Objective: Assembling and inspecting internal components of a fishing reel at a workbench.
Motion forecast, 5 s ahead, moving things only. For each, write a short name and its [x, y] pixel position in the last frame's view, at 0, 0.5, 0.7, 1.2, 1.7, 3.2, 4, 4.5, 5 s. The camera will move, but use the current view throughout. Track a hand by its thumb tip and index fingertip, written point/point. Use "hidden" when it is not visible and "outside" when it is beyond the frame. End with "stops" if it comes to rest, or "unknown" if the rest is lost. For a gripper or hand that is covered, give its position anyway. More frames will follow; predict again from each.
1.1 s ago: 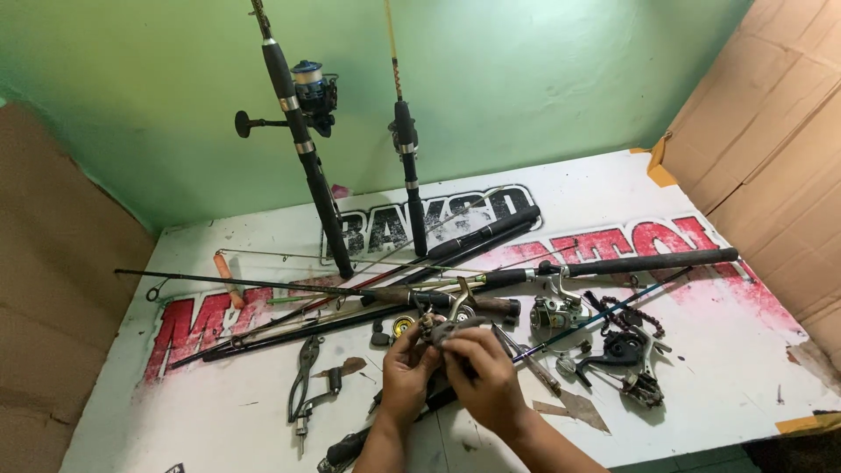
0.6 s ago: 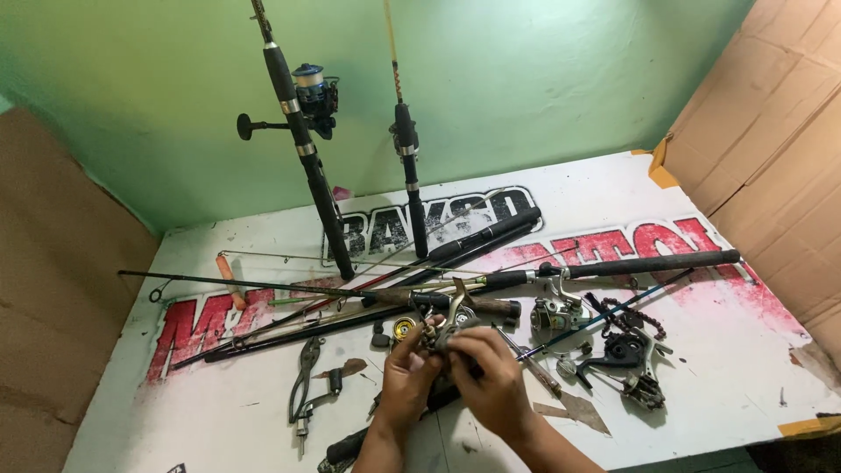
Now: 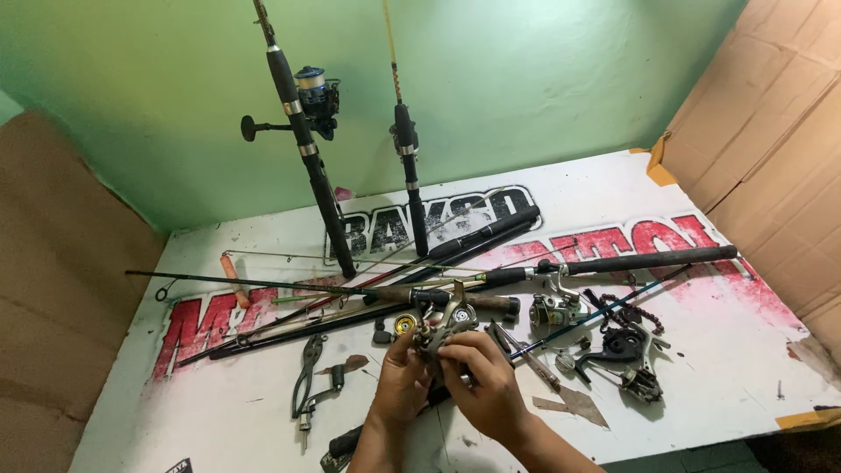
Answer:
small gray sandpaper piece: [444, 344] [448, 346] [457, 343] [457, 332] [449, 335] [454, 331] [452, 340] stops
left hand: [416, 349]/[427, 325] [425, 362]/[409, 309] [438, 364]/[426, 323] [437, 357]/[431, 330] [429, 358]/[422, 328] stops
right hand: [445, 365]/[442, 354] [446, 370]/[444, 357] [462, 360]/[464, 344] [457, 357]/[461, 343] [454, 356]/[454, 342] [456, 353]/[456, 341] [451, 364]/[451, 353] stops

